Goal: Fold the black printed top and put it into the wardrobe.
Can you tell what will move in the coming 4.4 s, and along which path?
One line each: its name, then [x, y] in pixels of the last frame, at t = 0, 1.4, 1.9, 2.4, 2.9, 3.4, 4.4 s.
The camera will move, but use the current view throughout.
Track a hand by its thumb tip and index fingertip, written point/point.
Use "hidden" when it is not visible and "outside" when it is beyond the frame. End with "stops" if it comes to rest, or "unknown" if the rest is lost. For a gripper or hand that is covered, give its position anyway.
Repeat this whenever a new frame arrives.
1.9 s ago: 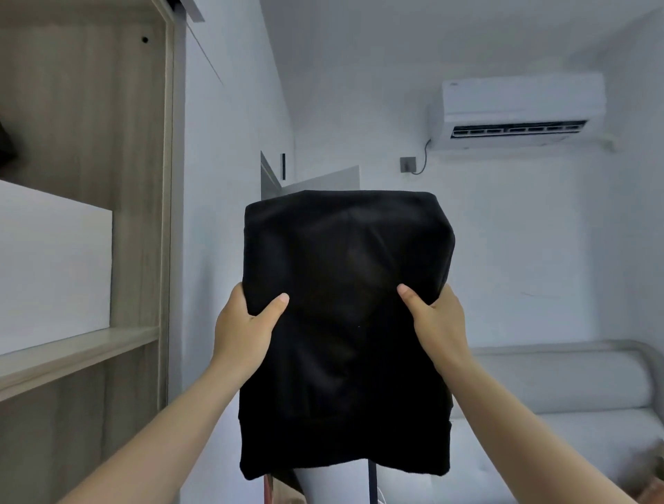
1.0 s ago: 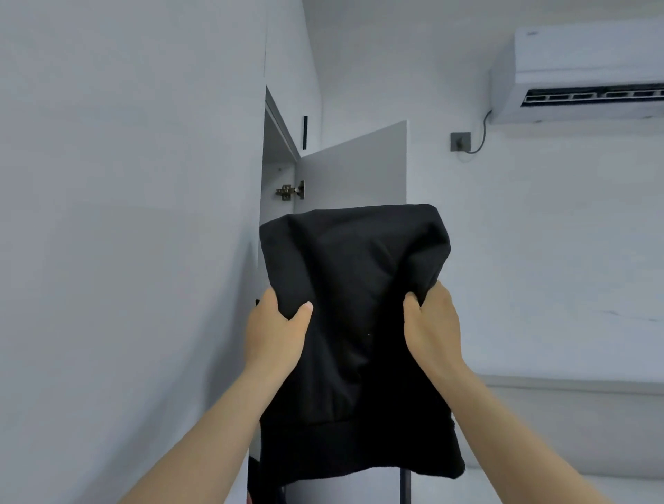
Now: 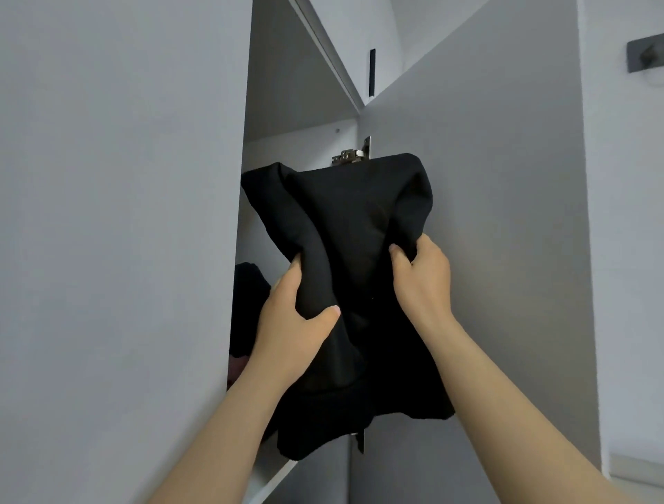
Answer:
black top: [355, 296] [244, 307] [255, 299] [233, 297] [245, 287] [245, 287] hidden
left hand: [336, 302]/[307, 250] [244, 286]/[203, 276] [236, 290]/[209, 258] [213, 284]/[170, 270] [267, 282]/[249, 264] [333, 325]/[318, 294] outside
right hand: [397, 243]/[391, 249] [267, 271]/[272, 256] [284, 266]/[287, 265] [255, 274]/[265, 276] [296, 265]/[302, 250] [385, 305]/[391, 279] outside

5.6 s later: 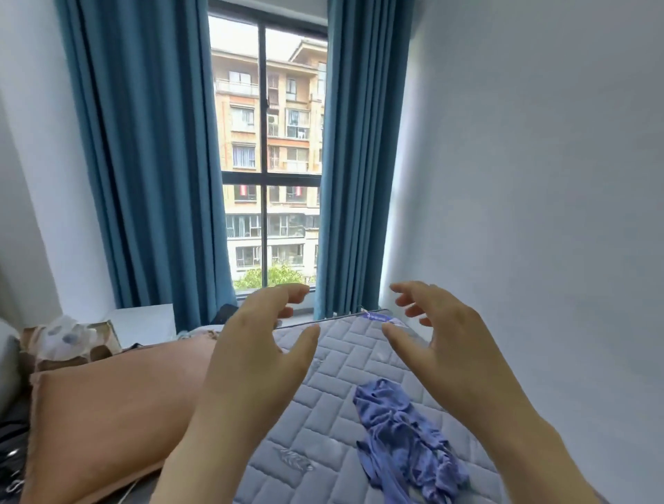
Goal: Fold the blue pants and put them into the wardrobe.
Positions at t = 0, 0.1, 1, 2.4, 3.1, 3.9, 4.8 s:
blue pants: [403, 439] [403, 439] [403, 439] [403, 439] [403, 439] [410, 444] [451, 463]
left hand: [318, 325]/[316, 286] [372, 332]/[371, 297] [516, 365]/[514, 343] [515, 388]/[513, 370] [405, 452]/[406, 440] [421, 462]/[412, 456] [485, 448]/[491, 448]
right hand: [382, 324]/[385, 281] [433, 331]/[435, 291] [564, 377]/[561, 354] [545, 395]/[542, 379] [436, 465]/[438, 458] [451, 490]/[452, 489] [524, 470]/[525, 461]

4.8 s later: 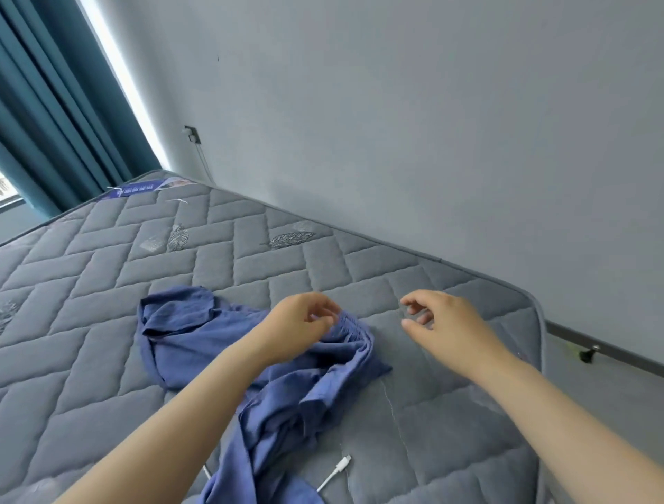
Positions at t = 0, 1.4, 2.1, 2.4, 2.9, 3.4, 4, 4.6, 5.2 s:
blue pants: [280, 385] [313, 377] [428, 235] [473, 143] [611, 71] [586, 96] [564, 92] [556, 93] [534, 109]
left hand: [328, 320]/[339, 310] [357, 345]/[352, 331] [412, 69]/[395, 82] outside outside outside outside outside outside
right hand: [403, 317]/[399, 300] [440, 343]/[434, 346] [597, 86]/[624, 110] outside outside outside outside outside outside

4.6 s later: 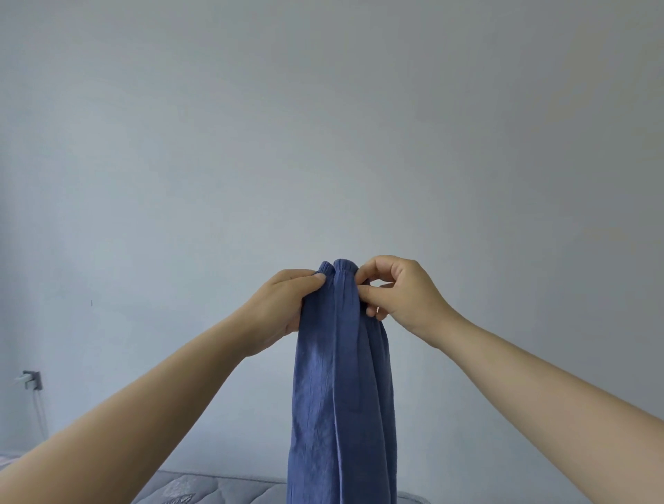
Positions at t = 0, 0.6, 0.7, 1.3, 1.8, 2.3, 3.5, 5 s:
blue pants: [342, 400] [333, 414] [329, 414] [325, 417] [322, 405] [317, 418] [279, 457] [500, 407]
left hand: [321, 278]/[341, 294] [324, 286]/[335, 307] [314, 284]/[314, 307] [304, 278]/[287, 305] [325, 270]/[327, 272] [292, 299]/[289, 259] [298, 305]/[270, 307] [373, 278]/[353, 293]
right hand: [355, 289]/[355, 287] [329, 301]/[341, 289] [329, 307]/[341, 296] [357, 296]/[378, 302] [350, 288]/[344, 306] [354, 298]/[344, 295] [342, 385]/[340, 386] [605, 323]/[597, 304]

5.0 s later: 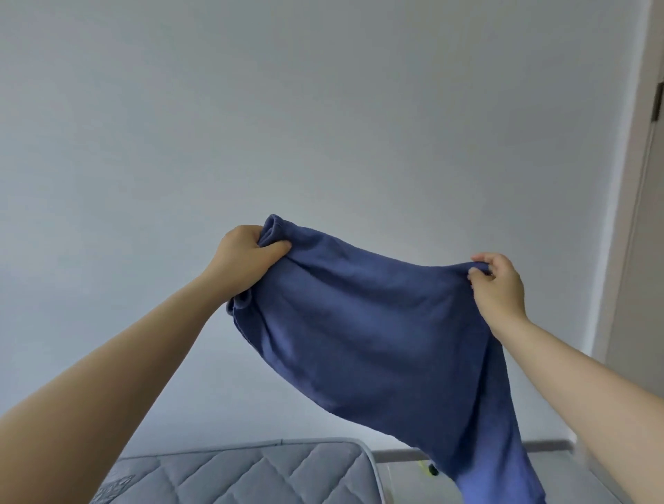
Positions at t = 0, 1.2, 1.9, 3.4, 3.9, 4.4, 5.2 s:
blue pants: [394, 343] outside outside outside outside outside outside
left hand: [285, 242]/[267, 256] outside outside outside outside outside outside
right hand: [476, 270]/[472, 255] outside outside outside outside outside outside

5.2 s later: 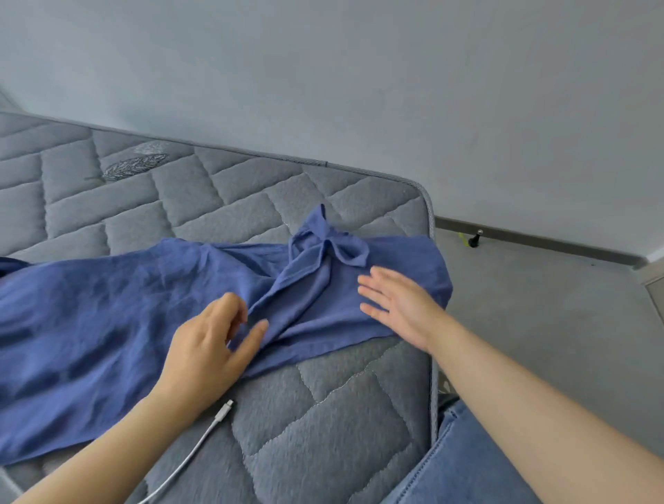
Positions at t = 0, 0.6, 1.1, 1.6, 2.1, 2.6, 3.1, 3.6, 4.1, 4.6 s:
blue pants: [156, 317] [168, 325] [170, 333] [165, 330] [161, 338] [184, 332] [181, 322] [197, 320] [245, 333] [295, 317]
left hand: [262, 320]/[237, 330] [208, 392]/[206, 390] [209, 424]/[202, 429] [123, 424]/[133, 424] [300, 387]/[301, 369] [344, 342]/[339, 329] [304, 311]/[308, 300] [325, 291]/[320, 282] [308, 245]/[306, 249] [380, 246]/[377, 239]
right hand: [370, 271]/[362, 269] [318, 357]/[320, 361] [328, 392]/[328, 389] [282, 395]/[281, 396] [407, 343]/[392, 326] [455, 335]/[442, 327] [375, 263]/[379, 269] [444, 296]/[448, 296] [448, 262]/[459, 273] [427, 258]/[443, 245]

